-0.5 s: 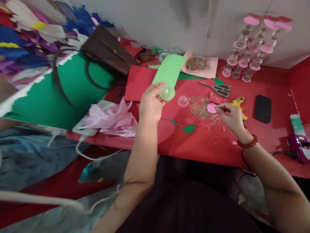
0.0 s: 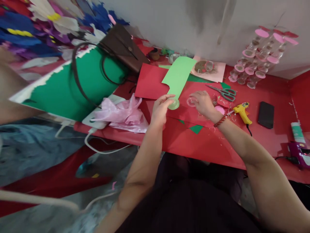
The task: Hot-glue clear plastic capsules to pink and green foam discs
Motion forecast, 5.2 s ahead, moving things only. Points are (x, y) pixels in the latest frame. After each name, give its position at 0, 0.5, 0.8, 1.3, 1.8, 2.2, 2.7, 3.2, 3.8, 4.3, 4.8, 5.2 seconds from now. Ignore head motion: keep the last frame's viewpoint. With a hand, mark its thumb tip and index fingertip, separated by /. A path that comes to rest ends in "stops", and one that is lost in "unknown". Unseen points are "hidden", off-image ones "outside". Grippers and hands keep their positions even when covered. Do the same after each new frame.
clear capsule with green disc base: (173, 103) (178, 107) stops
clear plastic capsule cup: (192, 101) (216, 101) (222, 103) (224, 107) (223, 108) (225, 106) (227, 106) (228, 108) (225, 108) (221, 103) (213, 97) (212, 99)
yellow hot glue gun: (242, 112) (242, 112) (242, 112) (242, 112) (242, 112) (242, 112) (242, 112) (242, 112) (242, 112) (239, 110) (253, 100) (240, 106)
left hand: (174, 99)/(175, 96) (180, 104)/(180, 102) (218, 96)/(220, 95) (219, 102)/(223, 102) (224, 101)/(226, 103) (223, 110)/(225, 95) (222, 108)/(223, 95) (228, 108)/(224, 109) (226, 115)/(225, 103) (223, 107)/(219, 98) (211, 92)/(213, 88) (210, 96)/(211, 95)
right hand: (192, 101)/(188, 98) (219, 100)/(216, 99) (218, 105)/(220, 99) (233, 104)/(226, 105) (225, 110)/(226, 109) (225, 110)/(223, 111) (237, 110)/(232, 119) (227, 111)/(225, 116) (228, 106)/(225, 114) (239, 118)/(243, 111) (244, 106)/(245, 105) (234, 111)/(230, 116)

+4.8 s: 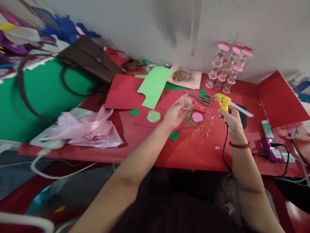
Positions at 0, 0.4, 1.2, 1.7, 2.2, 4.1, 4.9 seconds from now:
yellow hot glue gun: (223, 103) (209, 109) stops
left hand: (185, 98)/(187, 94) (186, 102)/(186, 102) (187, 103)/(182, 106) stops
right hand: (218, 109)/(218, 109) (205, 114)/(205, 119) (202, 115)/(203, 121) (201, 115)/(201, 116) (201, 116)/(202, 117) (200, 117)/(200, 118) (202, 115)/(203, 117)

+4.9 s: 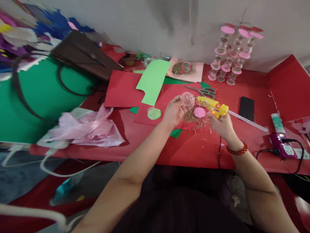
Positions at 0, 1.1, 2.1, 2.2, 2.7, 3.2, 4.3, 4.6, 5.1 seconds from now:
clear capsule with green disc base: (154, 113) (154, 113) (154, 113) (154, 113) (154, 113) (154, 111) (184, 107) stops
clear plastic capsule cup: (187, 100) (184, 97) (192, 101) (193, 101) (207, 97) (199, 103) (197, 109) (195, 109) (194, 109)
yellow hot glue gun: (212, 106) hidden (224, 106) stops
left hand: (186, 97)/(183, 101) (182, 94)/(177, 98) (188, 97)/(192, 98) (188, 98)/(192, 98) (181, 103)/(177, 104) (162, 113)/(155, 108) (185, 94)/(185, 103) stops

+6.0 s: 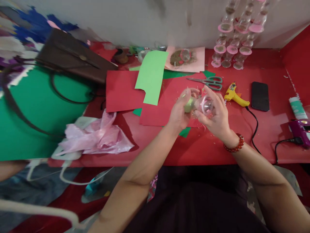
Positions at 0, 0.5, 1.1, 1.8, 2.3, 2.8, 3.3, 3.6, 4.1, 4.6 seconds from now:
clear capsule with green disc base: (190, 104) (194, 106) (194, 107) (195, 107) (194, 108) (195, 107) (192, 104) (196, 108) (199, 110) (191, 103)
clear plastic capsule cup: (206, 106) (199, 109) (198, 108) (198, 109) (198, 108) (198, 107) (204, 97) (204, 102) (204, 102) (193, 88)
left hand: (191, 86)/(195, 93) (191, 87)/(202, 95) (193, 87)/(203, 95) (195, 97)/(201, 92) (196, 98)/(202, 92) (194, 97)/(203, 92) (186, 89)/(198, 90) (192, 89)/(203, 97) (195, 93)/(201, 93) (184, 92)/(198, 89)
right hand: (194, 112)/(201, 88) (190, 118)/(191, 94) (196, 116)/(194, 95) (192, 115)/(192, 97) (194, 113)/(192, 94) (193, 113)/(193, 93) (213, 99)/(209, 80) (212, 96)/(200, 93) (212, 96)/(199, 93) (211, 97)/(208, 88)

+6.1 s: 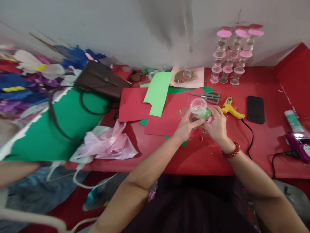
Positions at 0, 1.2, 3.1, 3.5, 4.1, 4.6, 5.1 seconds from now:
clear capsule with green disc base: (204, 114) (192, 111) (191, 114) (193, 110) (188, 111) (167, 123) (167, 125)
clear plastic capsule cup: (198, 107) (194, 107) (202, 111) (197, 101) (186, 100) (173, 118) (164, 118)
left hand: (206, 119)/(201, 110) (200, 116)/(194, 107) (202, 117)/(198, 107) (194, 109)/(194, 105) (195, 113)/(190, 104) (173, 126)/(171, 117) (154, 117)/(156, 114)
right hand: (201, 115)/(202, 109) (208, 108)/(207, 111) (218, 106)/(211, 94) (213, 105)/(210, 109) (204, 112)/(204, 119) (201, 115)/(201, 119) (201, 114)/(201, 117)

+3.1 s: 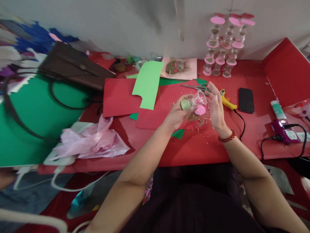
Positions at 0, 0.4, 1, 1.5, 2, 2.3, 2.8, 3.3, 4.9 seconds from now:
clear capsule with green disc base: (186, 104) (188, 100) (183, 101) (161, 116) stops
clear plastic capsule cup: (199, 99) (192, 89) (181, 89) (167, 110) (157, 110) stops
light green foam sheet: (148, 83) (148, 83) (148, 83) (148, 83) (148, 83) (148, 83) (153, 84) (139, 82) (138, 79)
gray-green scissors: (200, 87) (200, 87) (200, 87) (200, 87) (200, 87) (200, 87) (200, 87) (192, 71) (157, 87)
left hand: (198, 108)/(193, 98) (189, 99)/(188, 96) (190, 104)/(184, 95) (167, 119)/(164, 110) (145, 111)/(147, 107) (153, 103)/(143, 103) (152, 103)/(147, 103) (139, 94)/(137, 90) (141, 94)/(136, 94)
right hand: (213, 96)/(205, 84) (208, 96)/(204, 100) (199, 103)/(198, 110) (195, 106)/(195, 110) (196, 105)/(195, 109) (215, 90)/(210, 88) (204, 90)/(204, 87) (201, 81)/(195, 76) (147, 88)/(165, 92)

